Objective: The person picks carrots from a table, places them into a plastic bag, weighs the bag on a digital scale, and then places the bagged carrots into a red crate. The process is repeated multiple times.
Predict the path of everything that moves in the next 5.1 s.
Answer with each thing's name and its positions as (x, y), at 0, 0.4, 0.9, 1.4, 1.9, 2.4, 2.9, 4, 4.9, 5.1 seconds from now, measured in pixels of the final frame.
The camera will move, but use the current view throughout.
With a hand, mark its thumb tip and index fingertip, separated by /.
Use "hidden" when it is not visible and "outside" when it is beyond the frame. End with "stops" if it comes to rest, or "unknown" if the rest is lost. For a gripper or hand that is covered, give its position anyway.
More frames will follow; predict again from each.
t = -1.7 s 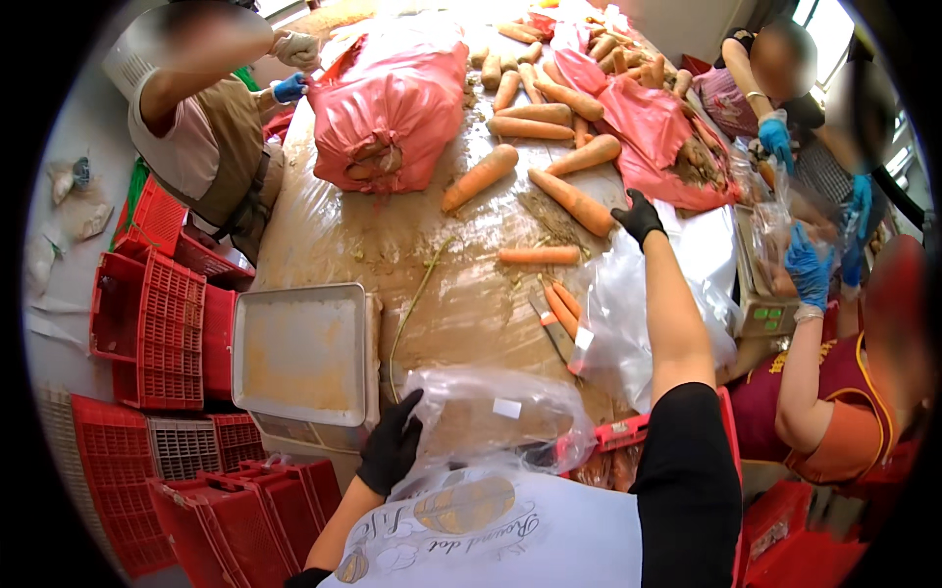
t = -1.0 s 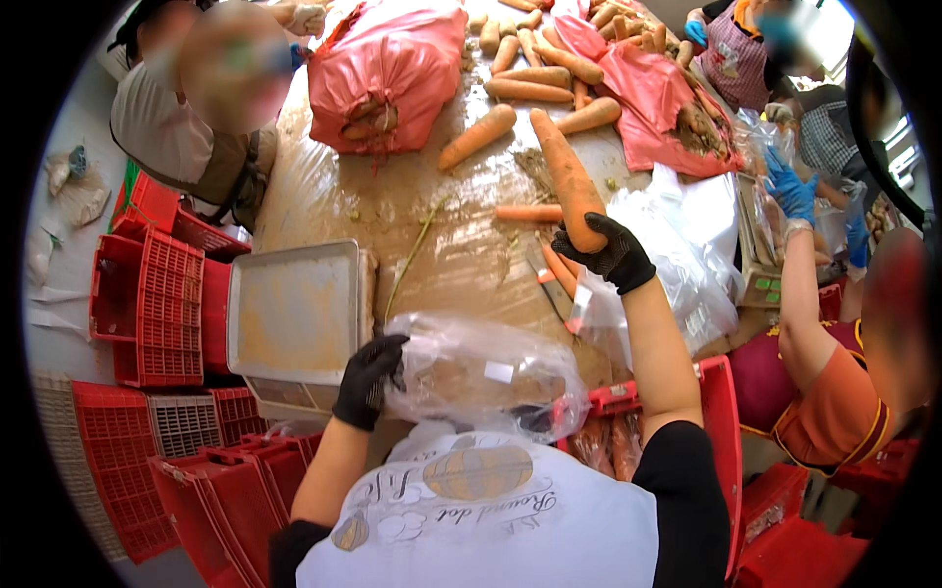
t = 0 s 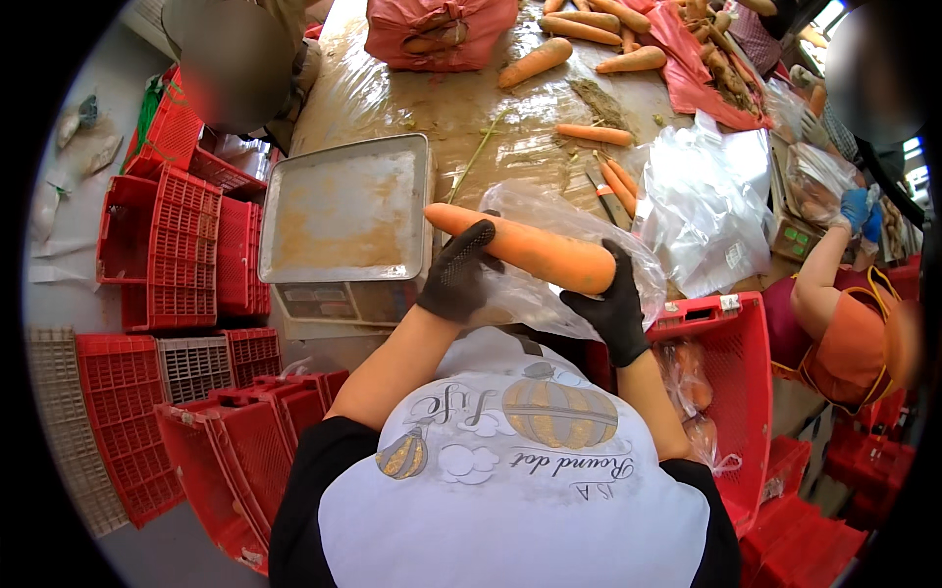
clear plastic bag: (552, 243) (552, 243) (543, 217) (558, 236) (558, 236) (565, 197) (540, 213) (532, 211) (488, 194) (488, 194)
large orange carrot: (525, 248) (531, 252) (533, 279) (547, 300) (534, 317) (530, 287) (514, 260) (515, 253) hidden hidden
thick orange carrot: (534, 62) (534, 62) (534, 62) (534, 62) (534, 62) (534, 62) (534, 62) (632, 66) (555, 205) (547, 209)
left hand: (483, 226)/(498, 229) (451, 222)/(461, 207) (475, 252)/(484, 213) (528, 291)/(528, 250) (484, 299)/(483, 263) (468, 219)/(464, 194) (498, 240)/(506, 217) (502, 231)/(508, 226) (528, 213)/(547, 203) (548, 236)/(547, 198)
right hand: (576, 288)/(587, 248) (582, 304)/(594, 245) (576, 295)/(567, 253) (603, 290)/(593, 263) (617, 206)/(617, 194) (565, 306)/(572, 271) (567, 221)/(559, 213) (663, 78)/(664, 74) (627, 246)/(619, 199) (616, 259)/(595, 235)

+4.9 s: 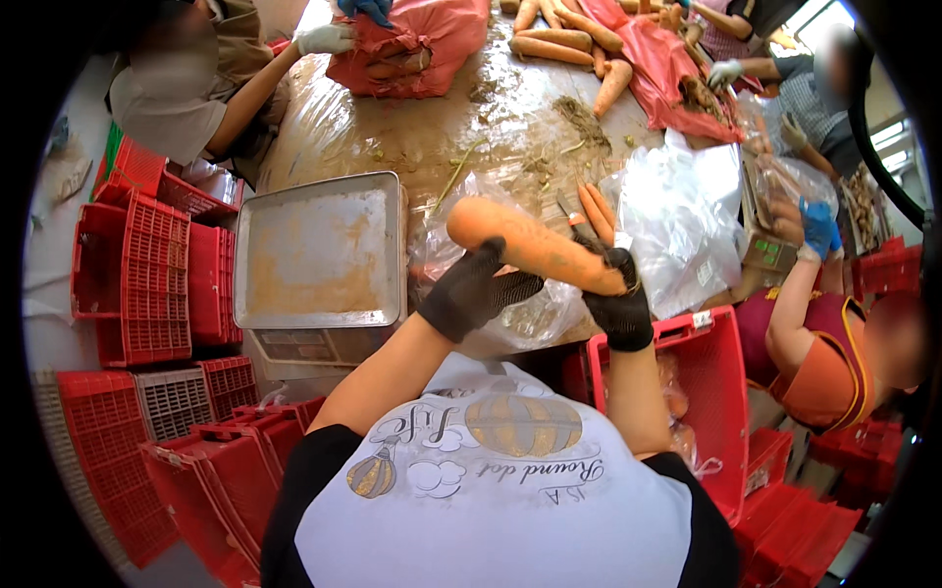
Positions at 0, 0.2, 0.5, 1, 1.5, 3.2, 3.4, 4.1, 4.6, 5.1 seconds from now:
clear plastic bag: (493, 279) (493, 279) (493, 279) (493, 279) (493, 279) (498, 270) (494, 254) (501, 262) (505, 258) (506, 251)
large orange carrot: hidden hidden hidden hidden hidden (521, 267) (521, 267) (514, 297) (521, 285) (518, 284)
thick orange carrot: (533, 245) (525, 251) (548, 292) (541, 277) (544, 288) (477, 226) (475, 249) (514, 267) (514, 256) (516, 254)
large carrot with a side nub: (612, 85) (612, 85) (612, 85) (612, 85) (612, 85) (612, 85) (612, 85) (612, 85) (622, 87) (629, 151)
left hand: (507, 256)/(524, 241) (528, 281)/(526, 239) (555, 339)/(549, 262) (515, 307)/(502, 247) (524, 320)/(504, 256) (407, 223)/(419, 212) (399, 232)/(407, 214) (500, 269)/(504, 249) (500, 257)/(502, 237) (504, 250)/(502, 230)
right hand: (605, 285)/(596, 236) (593, 297)/(571, 270) (584, 321)/(586, 278) (597, 308)/(618, 269) (649, 269)/(646, 266) (507, 266)/(492, 234) (509, 263)/(498, 237) (591, 147)/(587, 148) (600, 104)/(607, 113) (647, 212)/(618, 201)

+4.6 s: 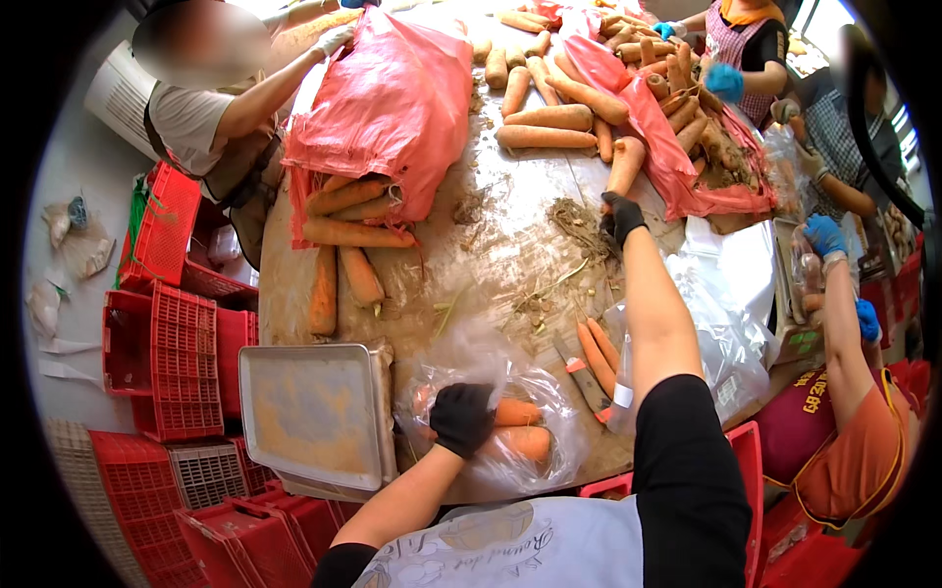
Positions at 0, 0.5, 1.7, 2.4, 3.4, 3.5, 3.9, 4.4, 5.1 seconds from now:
clear plastic bag: (493, 412) (494, 404) (455, 469) (455, 469) (472, 455) (469, 460) (452, 486) (481, 462) (496, 416)
large orange carrot: (508, 442) (507, 434) hidden (490, 462) stops
thick orange carrot: (500, 412) (503, 409) (478, 416) stops
large carrot with a side nub: (623, 169) (610, 320) (465, 511) (475, 524) (481, 522) (473, 527) (463, 479) (496, 474) (512, 440)
left hand: (489, 408)/(489, 389) (493, 400)/(490, 380) (429, 498)/(446, 452) (446, 524)/(443, 465) (427, 500)/(431, 456) (421, 497)/(428, 460) (358, 485)/(370, 479) (431, 464)/(439, 464) (496, 435)/(493, 430)
right hand: (601, 192)/(610, 200) (639, 375)/(609, 357) (552, 480)/(540, 467) (555, 491)/(552, 470) (558, 491)/(552, 463) (541, 497)/(539, 476) (503, 455)/(510, 442) (545, 475)/(544, 447) (452, 259)/(461, 240)

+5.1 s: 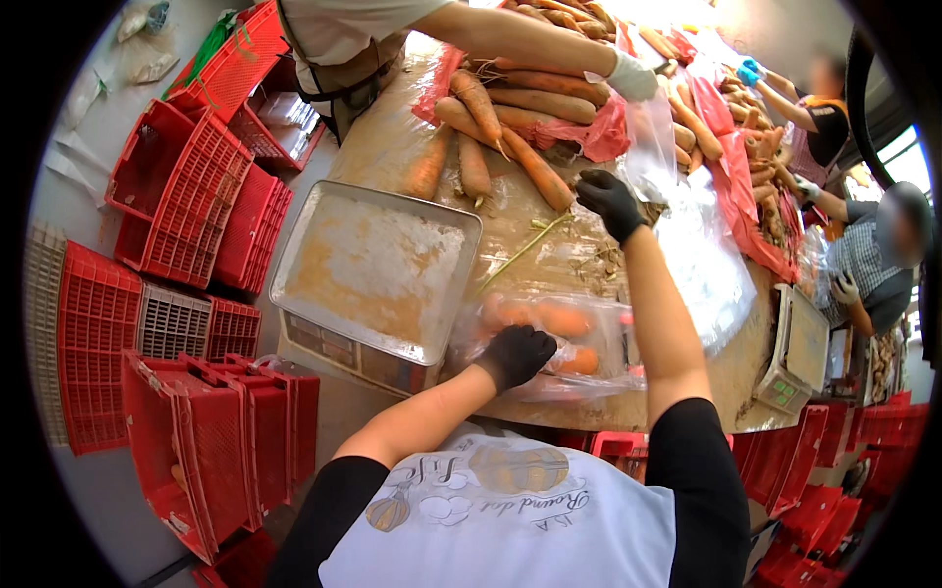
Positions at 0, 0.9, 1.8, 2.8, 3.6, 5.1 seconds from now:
clear plastic bag: (548, 338) (541, 362) (579, 361) stops
large carrot with a side nub: (567, 360) (532, 395) stops
long carrot with a thin root: (537, 169) (618, 296) (573, 339) (616, 397) (643, 413) (646, 359)
left hand: (540, 356)/(540, 350) (515, 331)/(518, 309) (578, 360)/(588, 336) (590, 430)/(612, 392) (613, 439)/(618, 420) (591, 401)/(605, 365)
right hand: (577, 187)/(582, 179) (645, 355)/(650, 319) (607, 384)/(636, 339) (656, 377)/(674, 367) (661, 410)/(687, 398) (602, 374)/(612, 357)

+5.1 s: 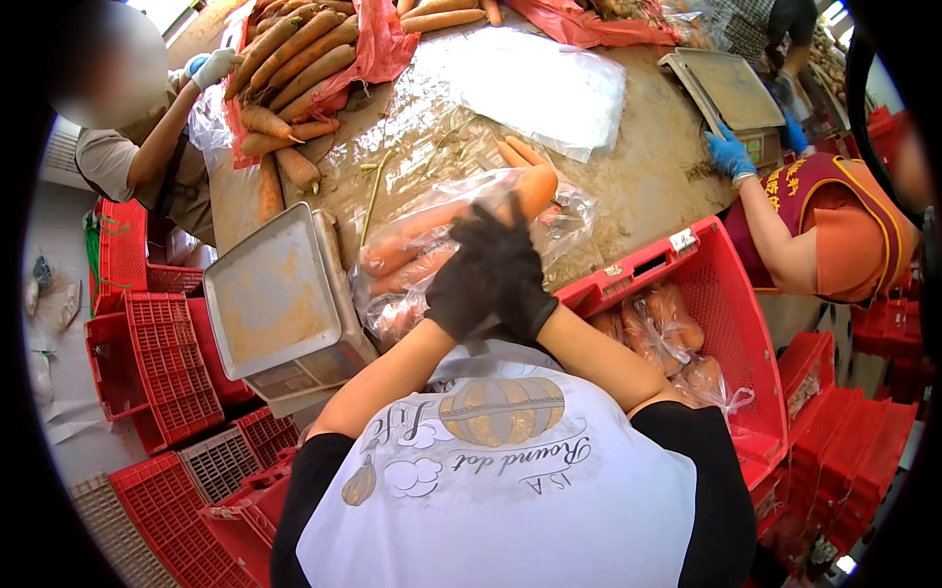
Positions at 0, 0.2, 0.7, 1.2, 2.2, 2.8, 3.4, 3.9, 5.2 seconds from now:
clear plastic bag: (456, 243) (456, 243) (456, 243) (456, 243) (456, 243) (456, 243) (456, 243) (460, 250) (419, 267)
large carrot with a side nub: (400, 315) (400, 315) (400, 315) (400, 315) (400, 315) (400, 315) hidden hidden (436, 305)
long carrot with a thin root: (523, 198) (528, 212) (488, 227) (488, 217) (430, 257) (364, 271) (387, 233) (603, 166) hidden
left hand: (505, 274)/(494, 233) (488, 273)/(489, 247) (458, 261)/(453, 243) (489, 275)/(491, 275) (437, 317)/(432, 290) (365, 315)/(360, 274) (402, 313)/(391, 277) (487, 279)/(476, 246) (405, 310)/(409, 289)
right hand: (475, 243)/(470, 222) (441, 259)/(438, 254) (500, 154)/(502, 158) (467, 209)/(507, 150) (447, 187)/(446, 180) (387, 207)/(387, 180) (367, 271)/(373, 245) (559, 188)/(590, 139) (346, 210)/(339, 209)

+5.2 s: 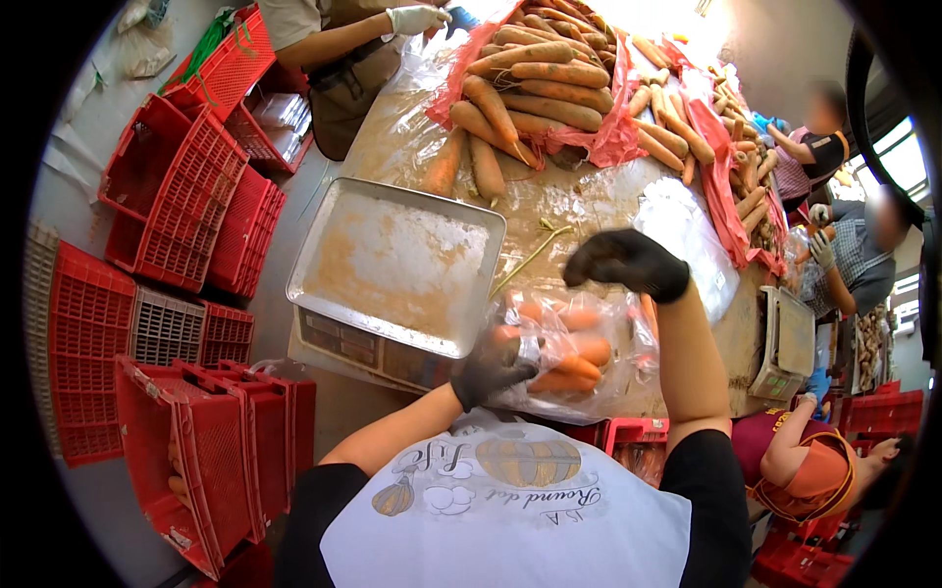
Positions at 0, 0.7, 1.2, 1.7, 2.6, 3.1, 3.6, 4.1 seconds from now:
clear plastic bag: (567, 345) (542, 348) (599, 356) (574, 353) (574, 353) (574, 353) (569, 349) (555, 349)
large orange carrot: (571, 350) (588, 352) (603, 354) (603, 354) hidden hidden hidden hidden
muddy carrot: (486, 166) (500, 172) (635, 239) (624, 264) (143, 431) hidden hidden hidden
left hand: (536, 371)/(542, 353) (507, 392)/(518, 381) (563, 339)/(581, 331) (549, 344)/(561, 326) (145, 429)/(154, 427) (353, 309)/(355, 298) (572, 365)/(578, 336) (566, 364)/(567, 340)
right hand: (590, 282)/(571, 268) (499, 209)/(523, 199) (651, 280)/(642, 261) (666, 310)/(639, 289) (379, 369)/(365, 343) (449, 333)/(447, 305) (627, 304)/(622, 295) (554, 183)/(562, 160)

